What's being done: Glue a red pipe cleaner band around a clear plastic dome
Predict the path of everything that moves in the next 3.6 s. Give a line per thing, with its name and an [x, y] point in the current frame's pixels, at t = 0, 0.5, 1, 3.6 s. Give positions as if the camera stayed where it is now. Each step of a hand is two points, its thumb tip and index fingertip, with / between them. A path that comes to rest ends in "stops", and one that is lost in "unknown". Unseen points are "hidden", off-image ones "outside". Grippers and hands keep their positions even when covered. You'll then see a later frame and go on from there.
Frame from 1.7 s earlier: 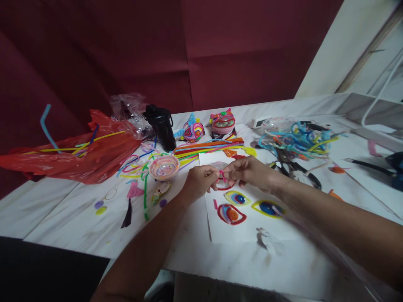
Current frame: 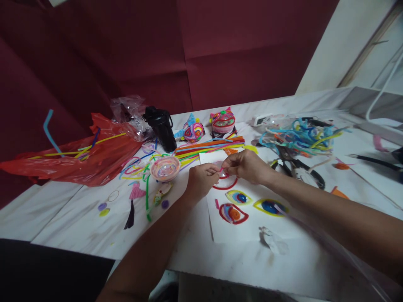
right hand: [227, 171]/[223, 171] [228, 170]/[221, 171] [228, 170]/[222, 171] [334, 227]/[328, 213]

